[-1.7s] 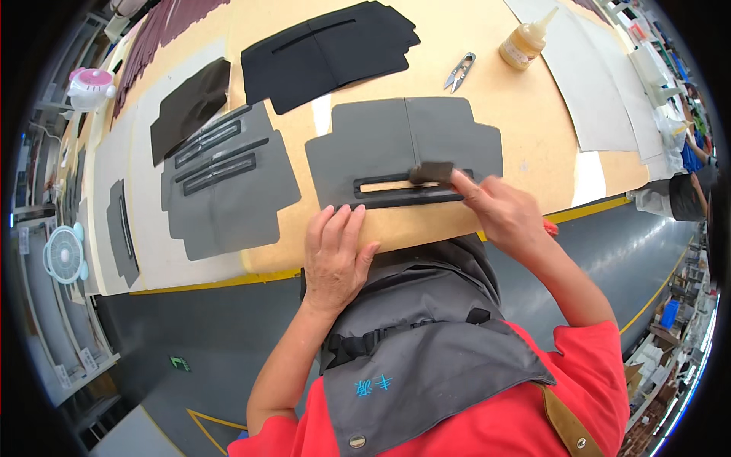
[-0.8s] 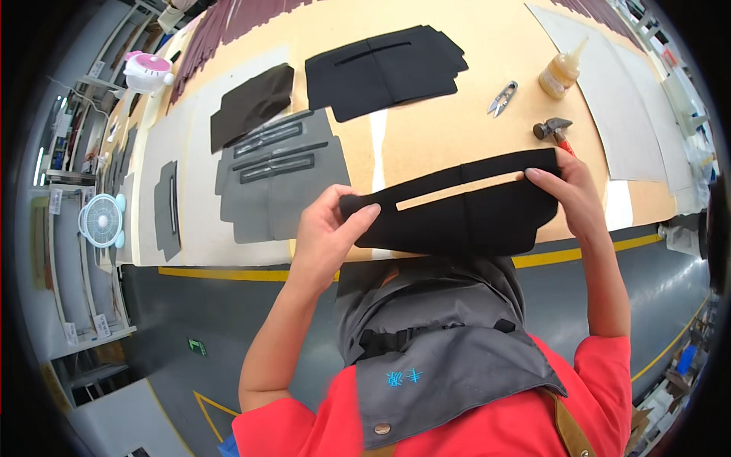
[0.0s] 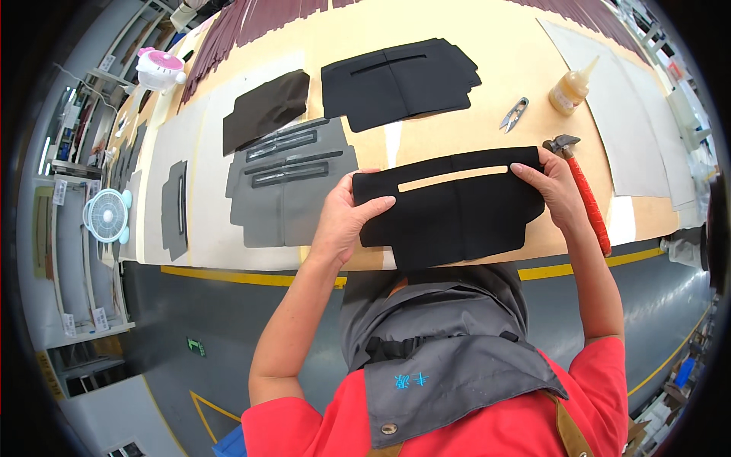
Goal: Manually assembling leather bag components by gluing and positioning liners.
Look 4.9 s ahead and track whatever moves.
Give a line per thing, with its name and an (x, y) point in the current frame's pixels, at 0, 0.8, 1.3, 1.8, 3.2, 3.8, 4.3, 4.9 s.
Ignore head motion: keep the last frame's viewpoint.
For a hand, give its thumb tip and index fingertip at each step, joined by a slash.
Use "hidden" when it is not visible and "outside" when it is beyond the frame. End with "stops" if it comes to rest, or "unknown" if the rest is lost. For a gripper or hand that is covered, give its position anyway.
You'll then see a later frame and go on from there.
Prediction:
gray and black slotted liner panel: (452, 210) (453, 179) (447, 198) (448, 221) (457, 188) stops
amber glue squeeze bottle: (570, 91) (570, 91) (570, 91) (570, 91) (570, 91) (574, 88) (547, 125) (498, 228)
left hand: (391, 198)/(380, 172) (368, 175)/(351, 141) (373, 191)/(359, 157) (385, 204)/(371, 173) (389, 240)/(408, 224) (396, 250)/(401, 233) (404, 249)/(410, 232) (408, 247)/(416, 231)
right hand: (514, 165)/(511, 158) (528, 132)/(524, 129) (517, 153)/(513, 159) (507, 178)/(502, 178) (491, 223)/(476, 209) (593, 103)/(561, 77) (570, 121)/(550, 103) (496, 274)/(529, 202)

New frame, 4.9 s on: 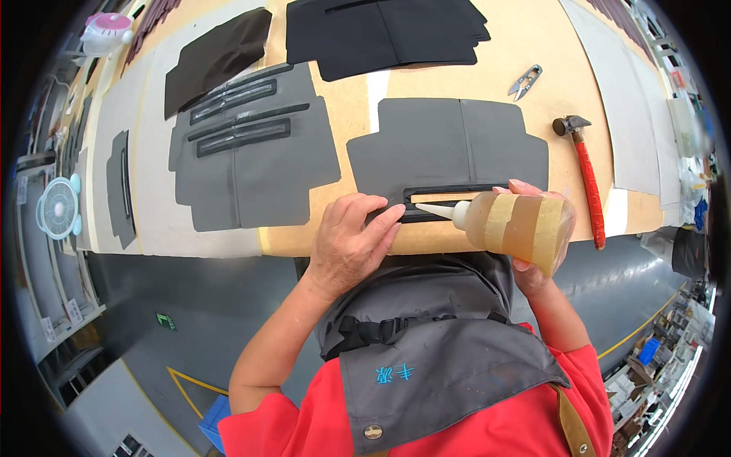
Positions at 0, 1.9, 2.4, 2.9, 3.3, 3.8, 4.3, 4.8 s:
amber glue squeeze bottle: (512, 225) (501, 240) (498, 237) (499, 240) (497, 241) (501, 243) (497, 239) (575, 173)
right hand: (500, 274)/(543, 192) (480, 256)/(519, 210) (474, 255)/(517, 208) (475, 262)/(521, 211) (475, 263)/(519, 213) (480, 262)/(519, 211) (471, 261)/(518, 209) (603, 175)/(568, 141)

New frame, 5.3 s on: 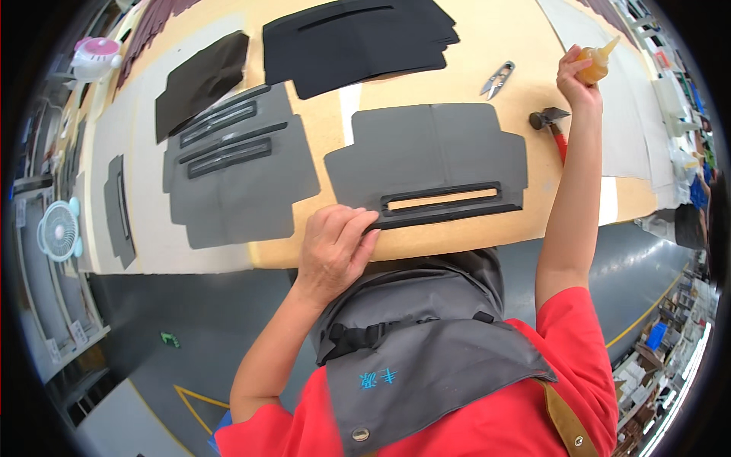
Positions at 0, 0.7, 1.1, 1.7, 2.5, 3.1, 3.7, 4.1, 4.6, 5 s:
amber glue squeeze bottle: (592, 65) (575, 71) stops
right hand: (589, 65)/(582, 50) (410, 240)/(400, 202) (409, 247)/(397, 212) (411, 239)/(394, 213) (418, 238)/(402, 216) (423, 238)/(401, 216) (427, 234)/(402, 216) (424, 213)/(410, 200) (403, 203)/(403, 198) (400, 206)/(405, 201)

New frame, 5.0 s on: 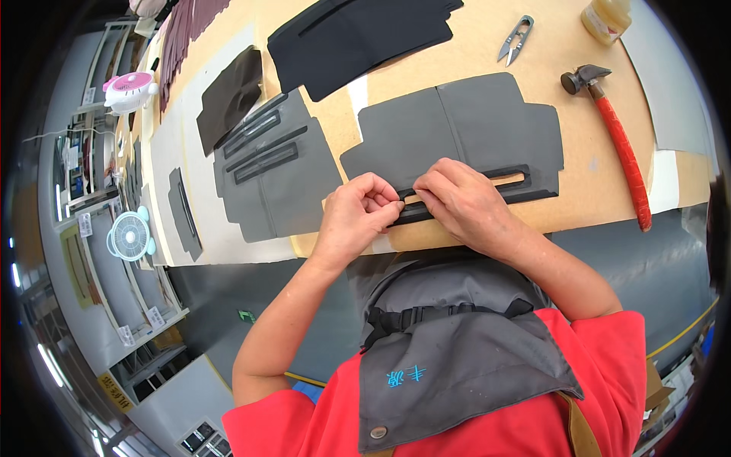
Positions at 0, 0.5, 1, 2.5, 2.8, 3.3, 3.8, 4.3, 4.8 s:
gray and black slotted liner panel: (455, 142) (455, 142) (455, 142) (449, 146) (463, 172) (455, 213) (444, 180) (438, 174) (441, 116)
left hand: (399, 203)/(391, 202) (397, 205)/(390, 201) (405, 200)/(391, 198) (406, 212)/(400, 199) (416, 257)/(403, 213) (358, 220)/(359, 200) (361, 187)/(358, 163) (354, 175)/(353, 154) (354, 188)/(343, 182)
right hand: (425, 194)/(428, 189) (426, 196)/(429, 190) (426, 196)/(429, 190) (494, 213)/(489, 177) (534, 242)/(529, 218) (551, 129)/(544, 104) (506, 106)/(502, 91) (490, 93)/(486, 79) (550, 89)/(546, 77)

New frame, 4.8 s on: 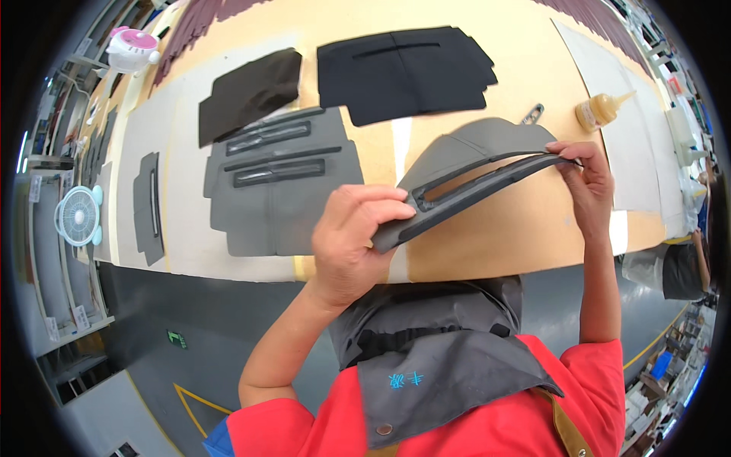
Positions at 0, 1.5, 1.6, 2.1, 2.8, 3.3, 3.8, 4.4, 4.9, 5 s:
gray and black slotted liner panel: (474, 169) (463, 193) (463, 193) (463, 193) (430, 205) (420, 120) (421, 128) (426, 146) (473, 189) (464, 199)
left hand: (399, 215)/(402, 207) (435, 282)/(433, 249) (435, 282)/(433, 249) (434, 281)/(436, 249) (334, 191)/(333, 178) (324, 117)/(324, 108) (345, 122)/(338, 108) (349, 138)/(341, 120) (388, 225)/(403, 217) (390, 249)/(413, 241)
right hand: (554, 164)/(557, 155) (458, 269)/(451, 242) (457, 269)/(447, 243) (465, 277)/(458, 248) (570, 241)/(506, 197) (515, 108)/(503, 99) (505, 113)/(495, 106) (509, 136)/(502, 122) (533, 162)/(533, 148) (536, 172)/(533, 157)

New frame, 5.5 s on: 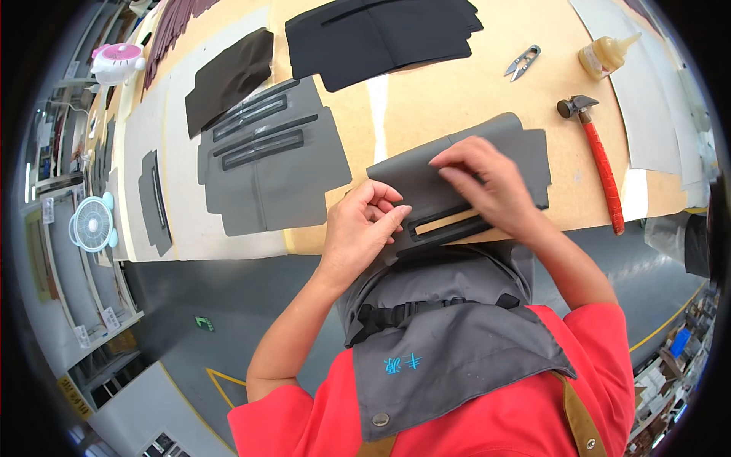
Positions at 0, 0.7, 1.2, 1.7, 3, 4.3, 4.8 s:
gray and black slotted liner panel: (455, 189) (459, 179) (459, 178) (460, 177) (458, 179) (420, 87) (401, 43)
left hand: (405, 210)/(394, 200) (403, 232)/(394, 224) (402, 234)/(387, 226) (398, 235)/(386, 228) (400, 232)/(391, 226) (331, 90)/(321, 74) (315, 38)/(307, 29)
right hand: (451, 173)/(443, 161) (425, 187)/(425, 176) (426, 186)/(426, 177) (425, 187)/(425, 176) (425, 185)/(424, 172) (495, 38)/(487, 37) outside

